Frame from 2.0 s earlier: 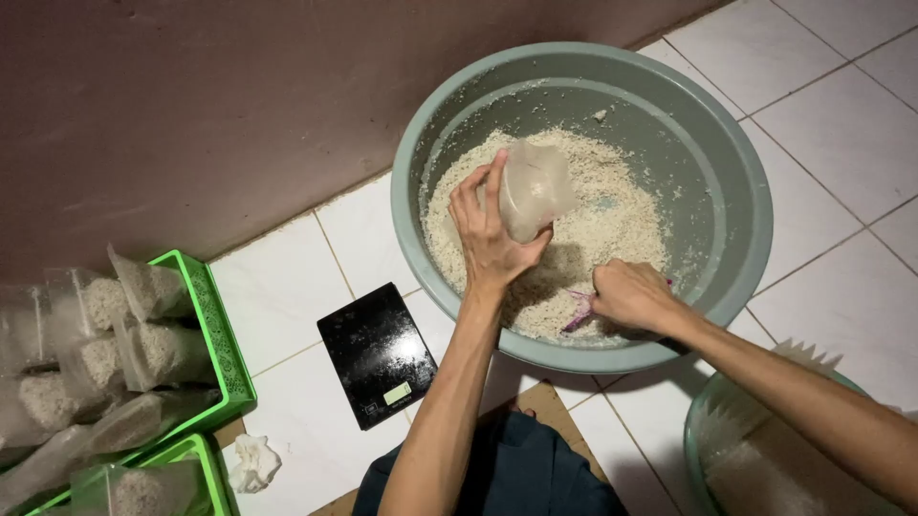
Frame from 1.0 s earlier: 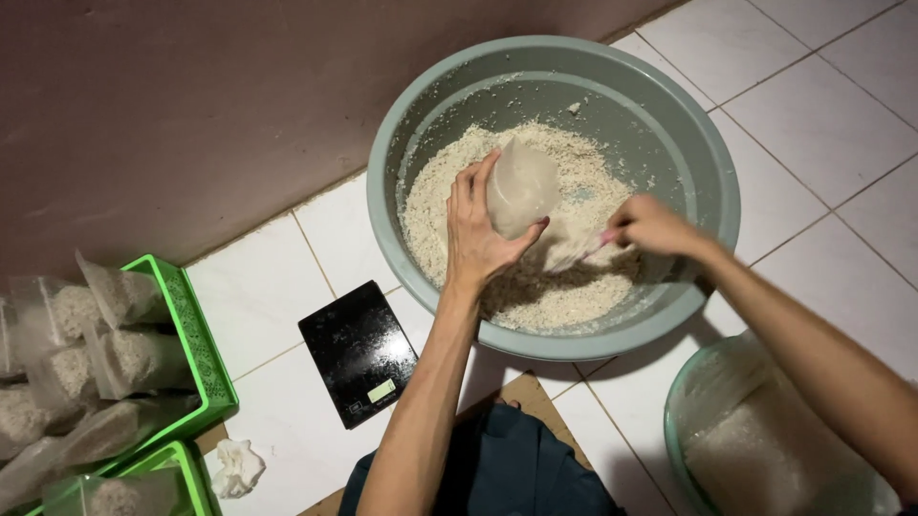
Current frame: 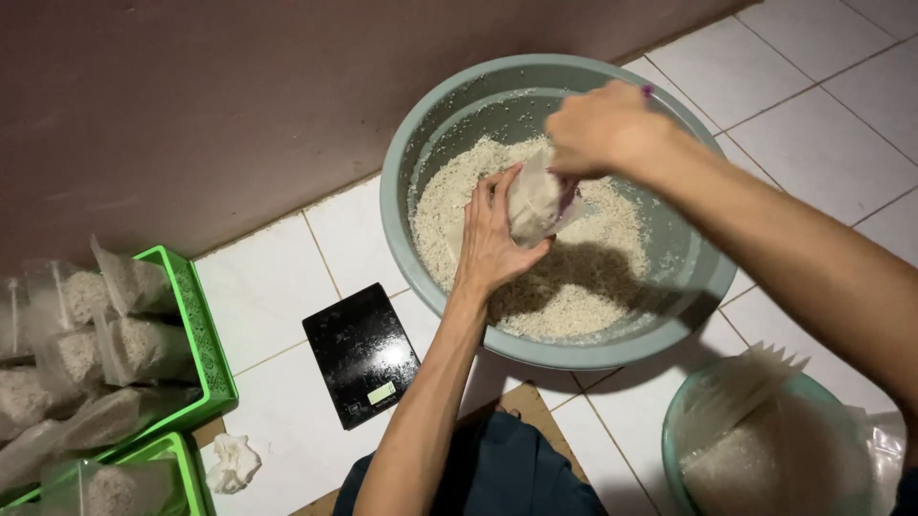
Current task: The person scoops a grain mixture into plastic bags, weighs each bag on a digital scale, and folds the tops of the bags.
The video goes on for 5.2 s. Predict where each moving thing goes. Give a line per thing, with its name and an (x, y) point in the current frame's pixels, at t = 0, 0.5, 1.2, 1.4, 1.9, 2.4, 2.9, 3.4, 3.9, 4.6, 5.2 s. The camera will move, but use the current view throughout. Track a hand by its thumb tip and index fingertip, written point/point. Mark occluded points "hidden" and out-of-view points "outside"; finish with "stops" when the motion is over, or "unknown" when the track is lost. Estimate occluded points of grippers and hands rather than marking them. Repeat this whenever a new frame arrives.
clear plastic bag: (538, 201) (537, 203) (536, 201) (534, 202) (542, 207) (541, 211) (546, 215) (549, 211) (534, 205) (539, 209) (542, 219)
purple plastic scoop: (571, 186) (625, 231) (554, 281) (556, 285) (625, 235) (604, 177) (592, 200) (621, 161) (582, 281) (600, 287) (602, 191)
left hand: (550, 244)/(520, 165) (544, 239)/(519, 170) (551, 237)/(512, 166) (550, 240)/(513, 167) (561, 243)/(514, 165) (564, 246)/(517, 168) (563, 249)/(516, 166) (557, 249)/(526, 181) (547, 238)/(515, 182) (550, 244)/(518, 188) (556, 249)/(520, 188)
right hand: (566, 157)/(599, 159) (636, 223)/(649, 218) (560, 292)/(574, 289) (565, 293)/(580, 291) (662, 221)/(660, 230) (641, 166)/(657, 173) (638, 159)/(655, 173) (621, 116)/(682, 148) (612, 276)/(615, 268) (638, 277)/(645, 280) (653, 176)/(677, 184)

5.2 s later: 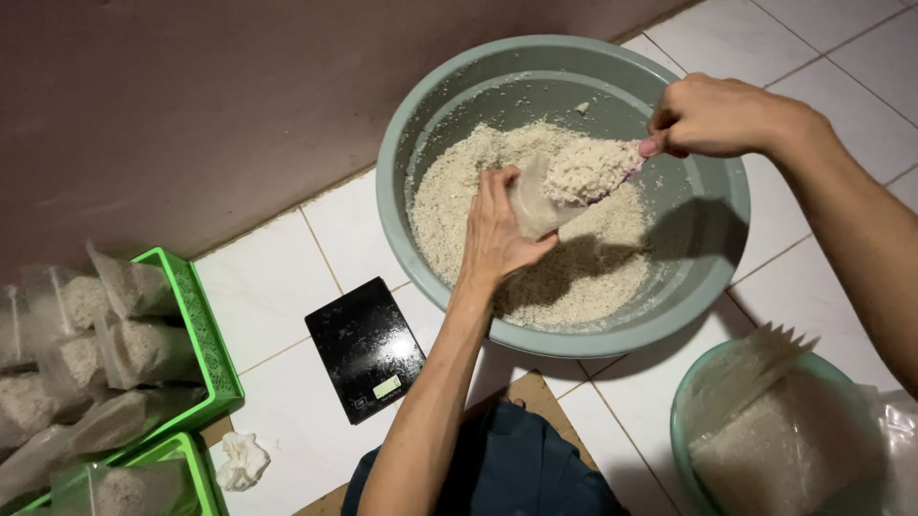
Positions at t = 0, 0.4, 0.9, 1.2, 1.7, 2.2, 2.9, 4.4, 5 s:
clear plastic bag: (542, 201) (547, 198) (531, 202) (541, 195) (539, 200) (533, 203) (541, 197) (516, 192) (517, 205)
purple plastic scoop: (602, 169) (584, 184) (582, 137) (603, 135) (578, 250) (582, 244) stops
left hand: (558, 231)/(518, 169) (564, 233)/(514, 166) (558, 233)/(509, 168) (554, 234)/(510, 170) (553, 237)/(519, 175) (551, 238)/(514, 178) (546, 239)/(512, 176) (539, 222)/(493, 168) (547, 240)/(506, 177)
right hand: (656, 151)/(681, 159) (591, 147)/(643, 152) (547, 174)/(600, 154) (620, 100)/(669, 128) (624, 217)/(630, 218) (539, 167)/(532, 160) (569, 173)/(564, 165) (553, 196)/(539, 161) (535, 266)/(523, 240)

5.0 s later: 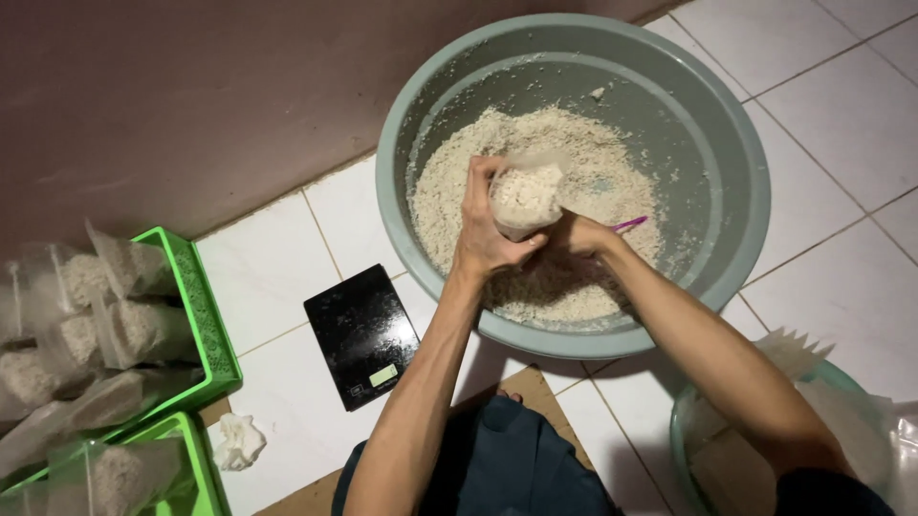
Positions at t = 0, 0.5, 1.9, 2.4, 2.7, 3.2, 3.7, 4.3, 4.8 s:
clear plastic bag: (526, 195) (516, 181) (511, 178) (513, 176) (528, 168) (533, 166) (525, 166) (522, 185) (546, 141)
left hand: (555, 233)/(514, 166) (543, 211)/(493, 162) (483, 161)/(482, 162) (480, 164)/(483, 164) (487, 158)/(491, 161) (489, 163)/(493, 165) (484, 163)/(488, 166) (477, 159)/(483, 163) (510, 166)/(506, 142)
right hand: (543, 258)/(532, 231) (526, 252)/(501, 196) (536, 195)/(534, 197) (541, 195)/(534, 192) (559, 174)/(545, 176) (568, 174)/(552, 174) (553, 175)/(548, 185) (511, 243)/(506, 206) (527, 219)/(522, 170)

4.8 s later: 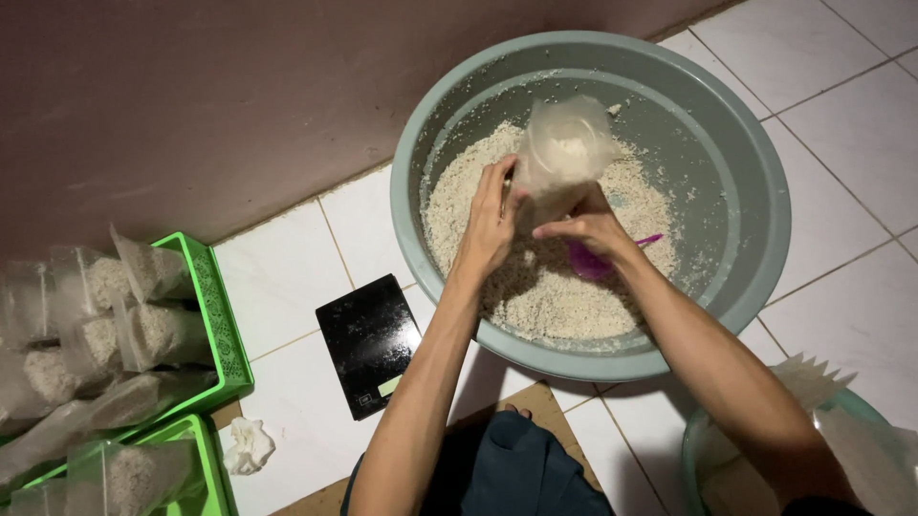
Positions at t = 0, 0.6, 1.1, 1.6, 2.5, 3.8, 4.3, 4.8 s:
clear plastic bag: (562, 158) (513, 140) (513, 142) (534, 154) (518, 140) (563, 153) (542, 157) (549, 167)
left hand: (525, 184)/(522, 158) (564, 205)/(498, 148) (531, 204)/(492, 138) (532, 209)/(509, 145) (538, 192)/(498, 138) (529, 186)/(527, 162) (512, 167)/(487, 134) (549, 150)/(536, 151)
right hand: (541, 235)/(537, 186) (530, 206)/(548, 159) (539, 211)/(533, 177) (570, 231)/(545, 204) (553, 229)/(542, 227) (538, 231)/(559, 156) (518, 216)/(552, 161) (529, 232)/(542, 162)

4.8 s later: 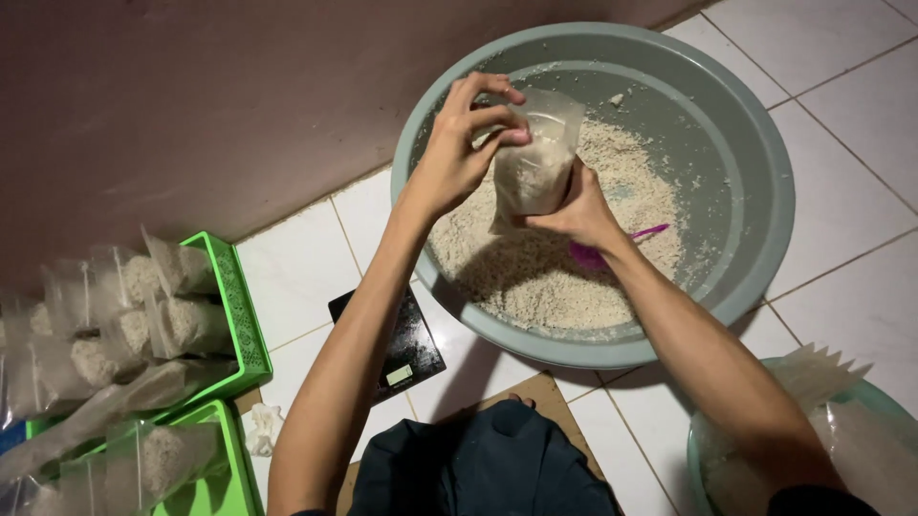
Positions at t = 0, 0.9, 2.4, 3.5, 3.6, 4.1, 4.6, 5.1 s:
clear plastic bag: (538, 158) (566, 135) (544, 146) (518, 127) (528, 128) (550, 133) (579, 138) (597, 129)
left hand: (532, 139)/(521, 142) (569, 129)/(547, 137) (535, 219)/(508, 156) (516, 205)/(505, 146) (515, 199)/(501, 142) (540, 209)/(514, 157) (520, 191)/(473, 148) (529, 212)/(523, 225)
right hand: (524, 223)/(535, 154) (527, 187)/(566, 134) (511, 211)/(548, 146) (578, 189)/(569, 177) (572, 196)/(562, 164) (536, 210)/(543, 150) (533, 196)/(554, 172) (544, 161)/(564, 194)

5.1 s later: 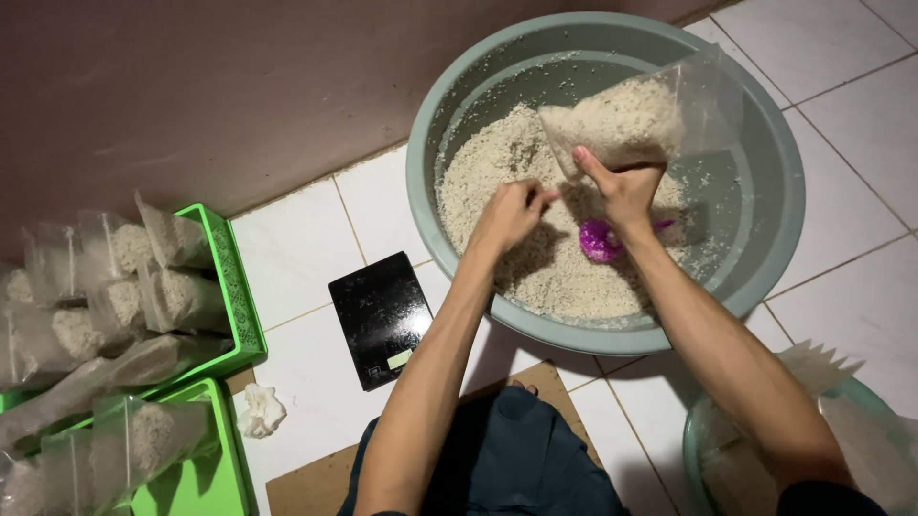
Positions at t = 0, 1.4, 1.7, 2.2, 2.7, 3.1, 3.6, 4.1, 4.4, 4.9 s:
clear plastic bag: (638, 118) (586, 135) (589, 136) (581, 149) (380, 213) (365, 275) (372, 278) (362, 281) (362, 297) (364, 302)
left hand: (555, 199)/(547, 212) (562, 188)/(562, 129) (546, 166)/(547, 169) (523, 201)/(518, 157) (357, 295)/(325, 243) (327, 332)/(319, 328) (351, 323)/(360, 319) (309, 339)/(313, 317) (327, 335)/(336, 314) (340, 330)/(336, 313)
right hand: (580, 147)/(596, 182) (561, 204)/(578, 183) (560, 190)/(586, 172) (549, 200)/(565, 169) (368, 301)/(367, 237) (359, 331)/(365, 288) (361, 339)/(369, 296) (365, 323)/(362, 280) (373, 335)/(366, 294) (366, 344)/(364, 296)

